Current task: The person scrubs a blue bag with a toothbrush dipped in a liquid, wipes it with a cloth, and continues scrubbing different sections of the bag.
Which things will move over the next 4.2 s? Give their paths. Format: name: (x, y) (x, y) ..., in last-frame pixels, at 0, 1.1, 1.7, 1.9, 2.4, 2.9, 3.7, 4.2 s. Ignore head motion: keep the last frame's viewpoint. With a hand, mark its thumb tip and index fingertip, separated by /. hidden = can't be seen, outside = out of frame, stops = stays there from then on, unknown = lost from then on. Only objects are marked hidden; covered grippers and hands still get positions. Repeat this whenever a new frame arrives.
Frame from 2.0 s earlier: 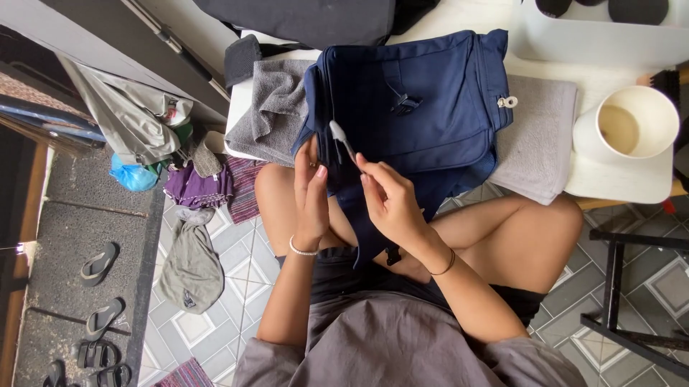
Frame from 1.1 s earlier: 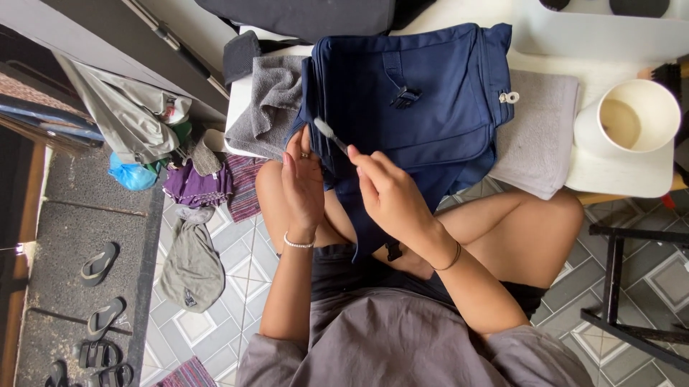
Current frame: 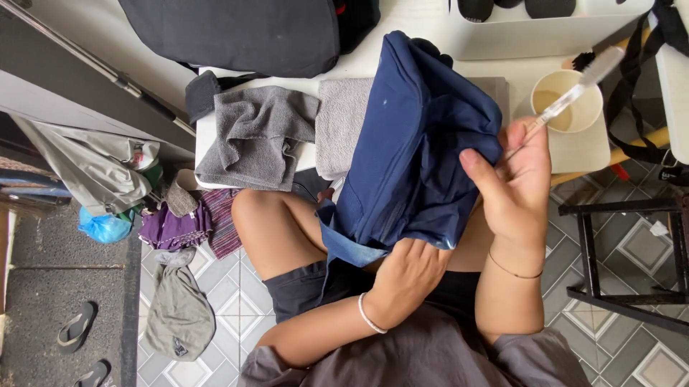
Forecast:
navy blue bag: (415, 145) (389, 140) (370, 139) (348, 141) (330, 103) (322, 100) (326, 127) (328, 97)
clear toothbrush: (560, 105) (484, 97) (462, 89) (427, 83) (392, 83) (383, 87) (370, 92) (372, 83)
dark gray cloth: (256, 137) (256, 137) (256, 137) (228, 135) (329, 138) (308, 140) (317, 171) (297, 142)
left hand: (435, 248)/(437, 261) (359, 172)/(351, 152) (276, 140)/(203, 103) (240, 136)/(225, 143) (351, 173)/(355, 127) (342, 160)/(346, 138) (322, 214)/(311, 205) (319, 186)/(314, 148)
right hand: (467, 151)/(512, 149) (443, 117)/(456, 131) (423, 116)/(440, 124) (389, 111)/(404, 121) (360, 101)/(370, 113) (353, 126)/(357, 134) (350, 115)/(345, 131) (356, 106)/(354, 121)

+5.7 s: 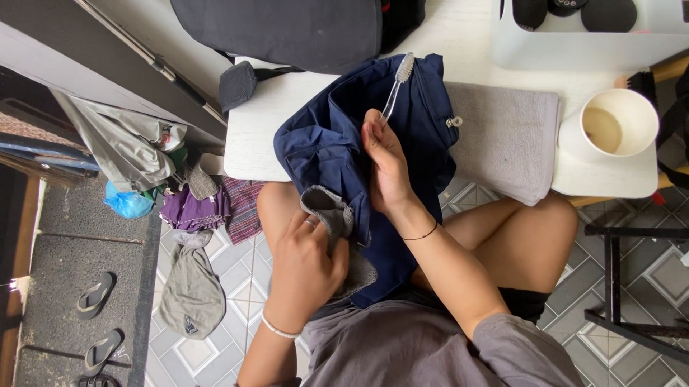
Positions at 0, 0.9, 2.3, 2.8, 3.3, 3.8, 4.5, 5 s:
navy blue bag: (361, 140) (368, 118) (355, 142) (358, 148) (400, 204) (394, 230) (386, 222) (402, 231)
clear toothbrush: (393, 95) (397, 96) (393, 90) (491, 48) (562, 200) (513, 213) (458, 186) (475, 179)
dark gray cloth: (332, 226) (337, 167) (283, 147) stops
left hand: (336, 241)/(332, 239) (355, 210)/(357, 168) (292, 164)/(272, 123) (269, 168)/(271, 191) (312, 221)/(303, 215) (364, 267)/(345, 235) (394, 246)/(405, 242) (430, 298)/(419, 199)
right hand: (371, 120)/(377, 134) (370, 116)/(380, 133) (356, 120)/(373, 133) (435, 101)/(475, 87) (485, 233)/(528, 222) (458, 227)/(501, 226) (438, 207)/(468, 208) (441, 202)/(476, 203)

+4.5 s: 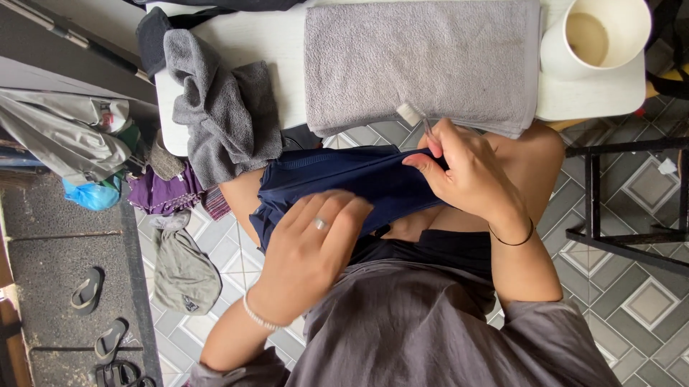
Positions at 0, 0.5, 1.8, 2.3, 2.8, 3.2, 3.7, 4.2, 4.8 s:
navy blue bag: (350, 183) (366, 192) (370, 202) (489, 162) (492, 38) (421, 76) (426, 66) (409, 47) (427, 15)
clear toothbrush: (426, 129) (445, 118) (482, 162) (508, 100) (546, 8) outside outside outside (578, 35)
left hand: (351, 217)/(366, 208) (403, 262)/(380, 153) (314, 203)/(288, 202) (251, 103)/(195, 151) outside (313, 17)/(295, 31) (321, 17)/(330, 3) (396, 98)/outside (412, 53)/outside
right hand: (407, 158)/(440, 154) (409, 151)/(449, 147) (435, 178)/(468, 186) outside unknown

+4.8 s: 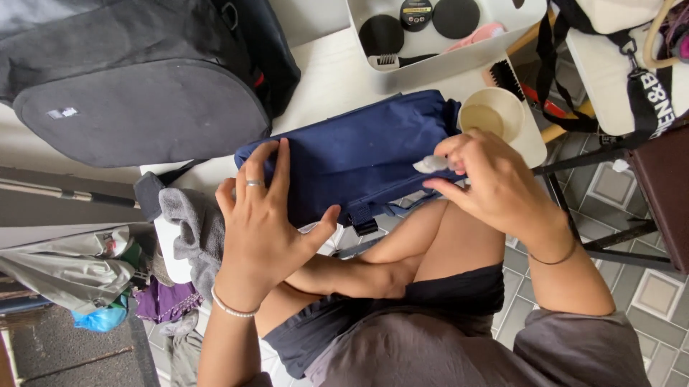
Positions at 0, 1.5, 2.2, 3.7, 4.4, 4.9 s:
clear toothbrush: (450, 164) (492, 132) (436, 149) (442, 124) (430, 114) (419, 113)
left hand: (338, 211)/(287, 145) (390, 188)/(369, 125) (378, 208)/(350, 129) (366, 187)/(347, 123) stops
right hand: (427, 196)/(461, 173) (501, 127)/(500, 135) (467, 141)/(452, 135) (471, 124)/(456, 132) (466, 97)/(449, 105) (457, 102)/(431, 105)

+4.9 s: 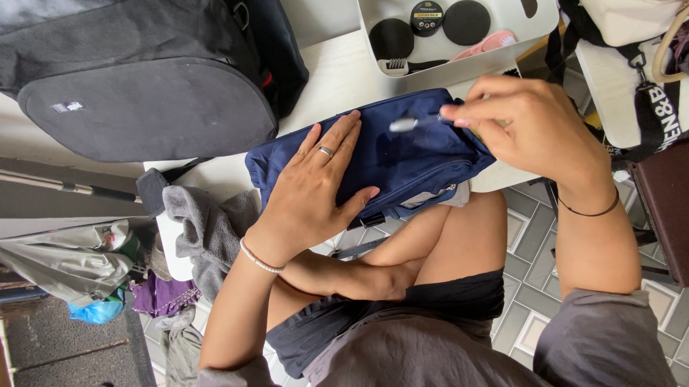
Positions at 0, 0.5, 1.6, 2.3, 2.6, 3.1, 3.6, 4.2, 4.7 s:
clear toothbrush: (434, 118) (422, 107) (406, 151) (424, 171) (438, 161) (543, 118) (505, 131) (550, 109) (457, 154)
left hand: (378, 189)/(361, 122) (378, 187)/(360, 120) (380, 188)/(356, 122) (386, 195)/(358, 122) (385, 197)/(358, 124) stops
right hand: (473, 109)/(446, 111) (445, 110)/(431, 114) (438, 125)/(413, 129) (457, 143)/(424, 153) (474, 139)/(440, 149) (558, 117)/(548, 114) (521, 132)/(510, 136) (574, 115)/(560, 115) (498, 142)/(468, 153)

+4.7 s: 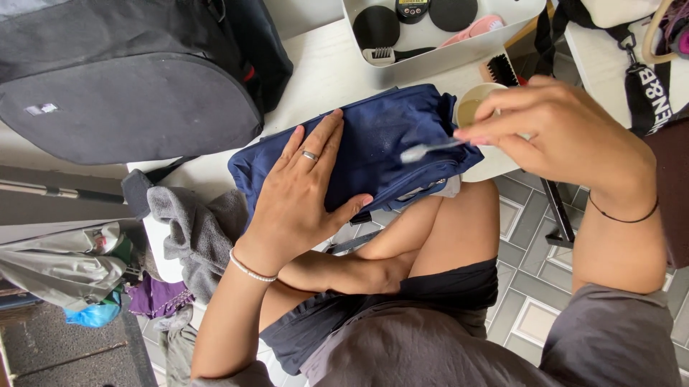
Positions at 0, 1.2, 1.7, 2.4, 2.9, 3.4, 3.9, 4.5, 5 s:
clear toothbrush: (444, 145) (454, 126) (448, 101) (362, 121) (320, 146) (327, 153) (337, 143) (357, 110) (574, 74)
left hand: (372, 196)/(344, 123) (372, 186)/(342, 115) (326, 187)/(276, 143) (280, 192)/(232, 135) (270, 191)/(235, 133) (280, 191)/(235, 130) (284, 193)/(238, 130) stops
right hand: (484, 132)/(454, 144) (486, 113)/(477, 122) (481, 93)/(466, 99) (381, 111)/(381, 115) (342, 142)/(344, 147) (350, 130)/(353, 138) (363, 122)/(365, 134) (375, 120)/(375, 130) (579, 82)/(567, 80)

